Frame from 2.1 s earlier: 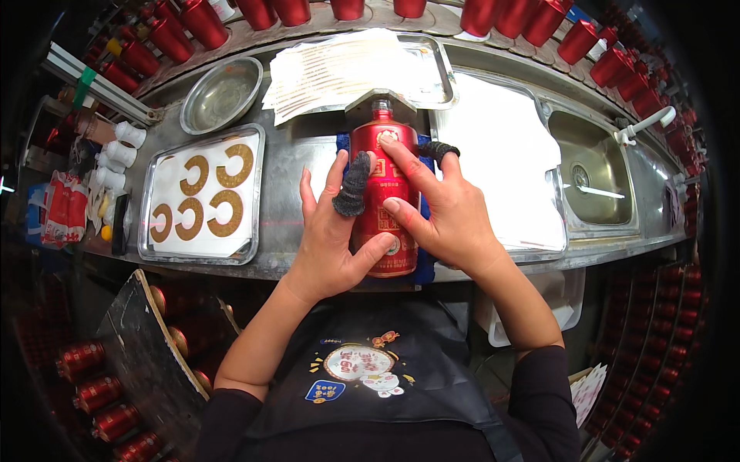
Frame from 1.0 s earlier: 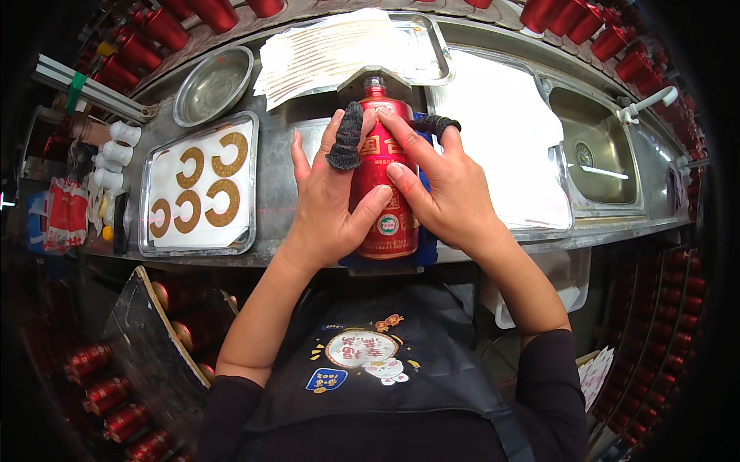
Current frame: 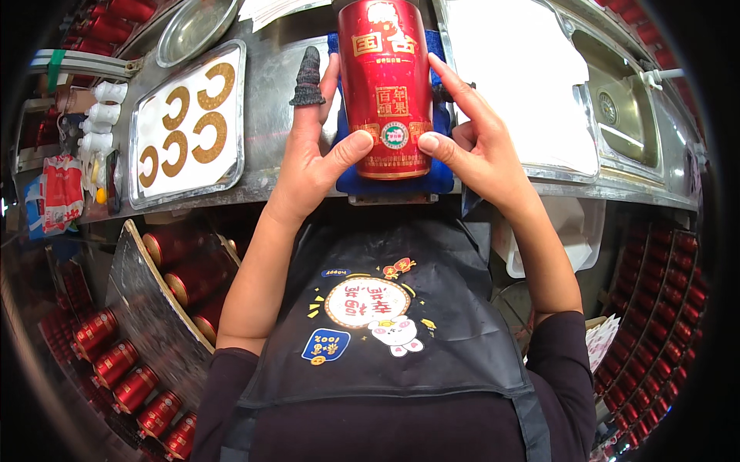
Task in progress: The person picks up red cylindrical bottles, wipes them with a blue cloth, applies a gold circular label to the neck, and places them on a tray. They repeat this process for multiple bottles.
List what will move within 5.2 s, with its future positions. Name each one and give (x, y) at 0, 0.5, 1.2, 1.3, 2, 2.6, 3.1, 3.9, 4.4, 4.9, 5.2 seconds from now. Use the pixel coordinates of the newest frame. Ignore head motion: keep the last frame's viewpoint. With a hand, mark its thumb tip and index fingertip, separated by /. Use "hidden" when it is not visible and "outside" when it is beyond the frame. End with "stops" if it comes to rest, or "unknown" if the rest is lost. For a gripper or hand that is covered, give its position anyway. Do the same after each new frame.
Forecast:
dark blue squeegee: (471, 203) (472, 203) (454, 131) (453, 127) (421, 47) (431, 77) (444, 11) (401, 163) (415, 39) (448, 152) (399, 139)
left hand: (372, 140)/(331, 64) (378, 143)/(333, 60) (399, 140)/(364, 51) (400, 140)/(364, 50) (408, 171)/(343, 79) (413, 174)/(346, 81) (383, 139)/(323, 76) (324, 131)/(309, 81) (405, 186)/(347, 70) (412, 185)/(336, 80) (398, 182)/(321, 76)
right hand: (424, 142)/(436, 64) (427, 136)/(434, 62) (417, 115)/(415, 46) (418, 115)/(418, 46) (423, 41)/(409, 16) (402, 54)/(394, 30) (423, 28)/(419, 1) (389, 215)/(364, 213) (407, 42)/(404, 14) (447, 137)/(459, 131) (409, 125)/(426, 114)

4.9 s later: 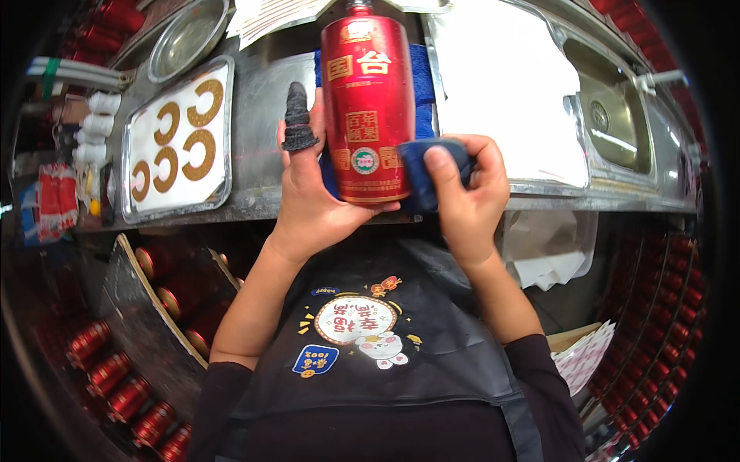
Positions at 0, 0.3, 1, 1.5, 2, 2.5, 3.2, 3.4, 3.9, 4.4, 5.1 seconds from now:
red bottle with gold lettering: (367, 106) (360, 98) (370, 104) (373, 101) (378, 101) (377, 86) (374, 99) (370, 103) stops
dark blue squeegee: (432, 171) (380, 162) (462, 146) (409, 159) (462, 147) (356, 171) (435, 195) (417, 159) (403, 105) (400, 22) (456, 161)
left hand: (397, 205)/(321, 100) (383, 201)/(305, 95) (380, 190)/(326, 92) (398, 187)/(360, 93) (394, 196)/(388, 144) (380, 181)/(310, 120) (405, 191)/(373, 112) (406, 196)/(341, 106) (400, 205)/(324, 111) (381, 201)/(342, 121) (388, 204)/(344, 116)
right hand: (432, 157)/(444, 149) (391, 147)/(408, 136) (444, 135)/(452, 128) (398, 174)/(398, 159) (448, 145)/(466, 140) (370, 209)/(334, 208) (435, 211)/(447, 196) (411, 163)/(420, 141) (389, 86)/(389, 67) (389, 51)/(392, 36) (444, 154)/(453, 151)

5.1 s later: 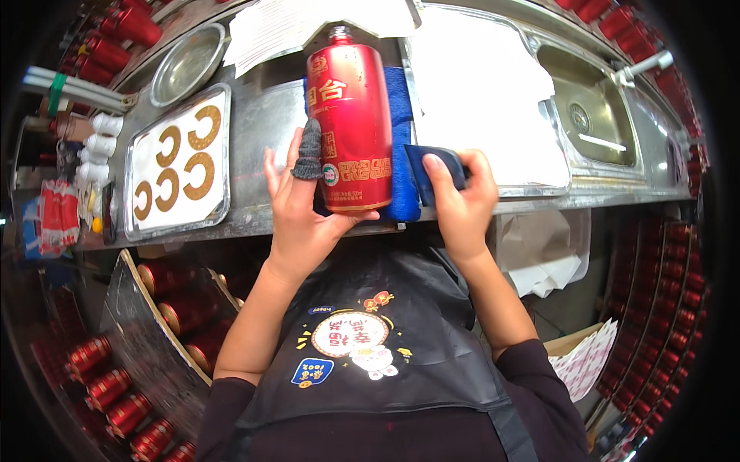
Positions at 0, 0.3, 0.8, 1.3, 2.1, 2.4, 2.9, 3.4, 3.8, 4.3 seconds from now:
red bottle with gold lettering: (349, 125) (356, 123) (358, 120) (354, 122) (375, 125) (387, 109) (143, 348) outside outside hidden
dark blue squeegee: (434, 171) (413, 187) (414, 185) (416, 76) (492, 145) (419, 171) hidden hidden hidden hidden
left hand: (375, 217)/(330, 136) (364, 204)/(333, 145) (376, 226)/(360, 193) (357, 165)/(351, 125) (339, 29)/(337, 53) (364, 16)/(344, 28) (85, 326)/(86, 320) outside outside outside
right hand: (422, 165)/(431, 162) (412, 165)/(422, 161) (408, 179)/(421, 177) (395, 67)/(407, 65) (494, 117)/(491, 113) (398, 190)/(414, 122) (299, 246)/(192, 215) (232, 265)/(175, 223) (231, 250)/(186, 204) (278, 263)/(238, 204)

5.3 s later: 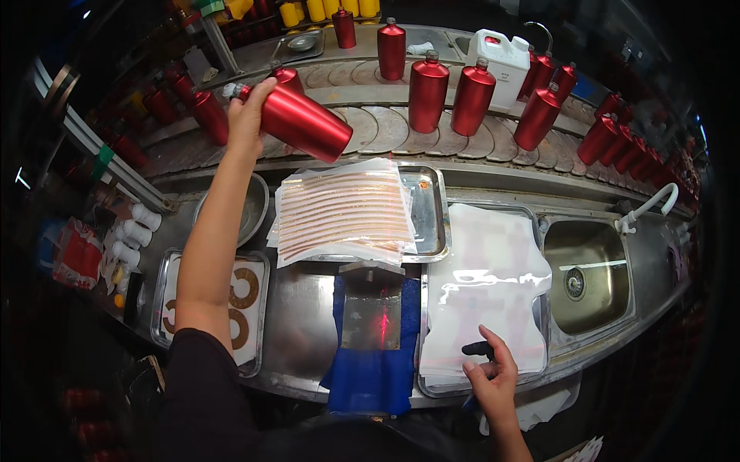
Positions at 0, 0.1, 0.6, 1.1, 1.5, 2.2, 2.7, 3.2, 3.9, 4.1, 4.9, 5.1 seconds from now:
plain red bottle: (296, 120) (268, 149) (250, 299) (294, 331) (292, 335) (288, 325) (286, 322) (290, 322) (289, 317) (289, 313) (280, 310) (279, 316)
dark blue squeegee: (472, 401) (465, 400) (398, 421) (440, 377) (455, 382) (454, 383) (455, 377) (557, 249) (543, 265) (571, 284) (554, 399) (534, 364)
white cover sheet: (486, 289) (486, 289) (486, 289) (486, 289) (486, 289) (480, 297) (485, 294) (513, 262) (507, 211) (551, 220) (514, 397) (514, 397)
left hand: (271, 82)/(267, 90) (221, 112)/(242, 118) (202, 255)/(207, 243) (292, 355)/(280, 273) (283, 376)/(269, 275) (302, 351)/(254, 296) (294, 350)/(254, 290) (295, 349)/(260, 291) (298, 345)/(267, 289) (295, 338)/(264, 284) (293, 340)/(242, 278) (304, 343)/(249, 284)
right hand: (465, 367)/(481, 330) (455, 368)/(468, 328) (372, 385)/(374, 343) (432, 339)/(433, 320) (441, 351)/(440, 334) (441, 357)/(441, 346) (441, 350)/(442, 345) (555, 218)/(555, 219) (540, 232)/(541, 223) (574, 245)/(573, 233) (568, 377)/(570, 378) (547, 331)/(557, 313)

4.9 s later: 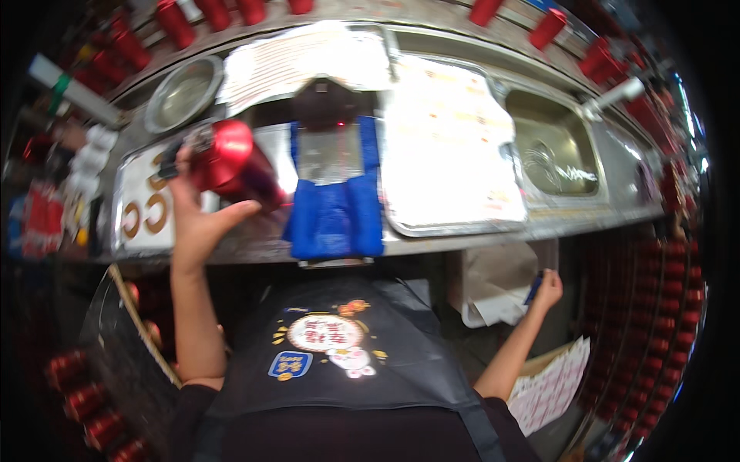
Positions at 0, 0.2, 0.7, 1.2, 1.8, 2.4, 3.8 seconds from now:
plain red bottle: (235, 165) (232, 168) (247, 163) stops
dark blue squeegee: (534, 289) (518, 231) hidden hidden hidden hidden (336, 190)
gold C-shaped label: (161, 174) (161, 174) (161, 174) (171, 174) (148, 175) (140, 184) (258, 161)
left hand: (252, 201)/(193, 146) (264, 202)/(200, 148) (275, 210)/(245, 135) (169, 189)/(146, 181) (140, 186)/(127, 189) (138, 181)/(127, 186) (218, 171)/(207, 163)
right hand: (547, 266)/(549, 269) (529, 195)/(538, 177) (298, 204)/(294, 127) (344, 180)/(363, 124) (360, 178)/(368, 127) (271, 264)/(259, 243) (302, 139)/(309, 74)

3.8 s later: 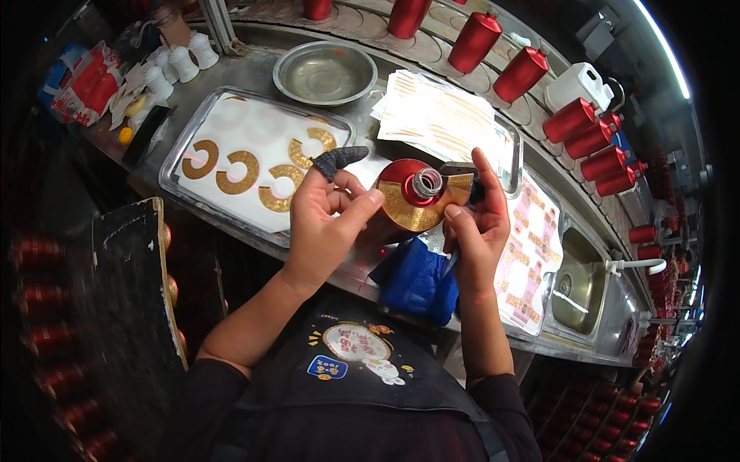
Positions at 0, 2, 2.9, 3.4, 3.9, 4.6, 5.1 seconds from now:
dark blue squeegee: (451, 261) hidden hidden hidden hidden hidden (436, 238)
gold C-shaped label: (419, 210) (415, 208) (418, 207) (416, 208) (417, 204) (415, 207) (408, 196)
left hand: (371, 191)/(359, 173) (397, 199)/(383, 159) (386, 183)/(385, 156) (399, 193)/(385, 159) (414, 217)/(388, 162) (394, 220)/(386, 184) (418, 235)/(415, 204)
right hand: (450, 210)/(475, 157) (427, 211)/(462, 154) (410, 218)/(460, 156) (423, 212)/(461, 154) (435, 206)/(464, 150) (432, 201)/(462, 146) (444, 183)/(454, 138)

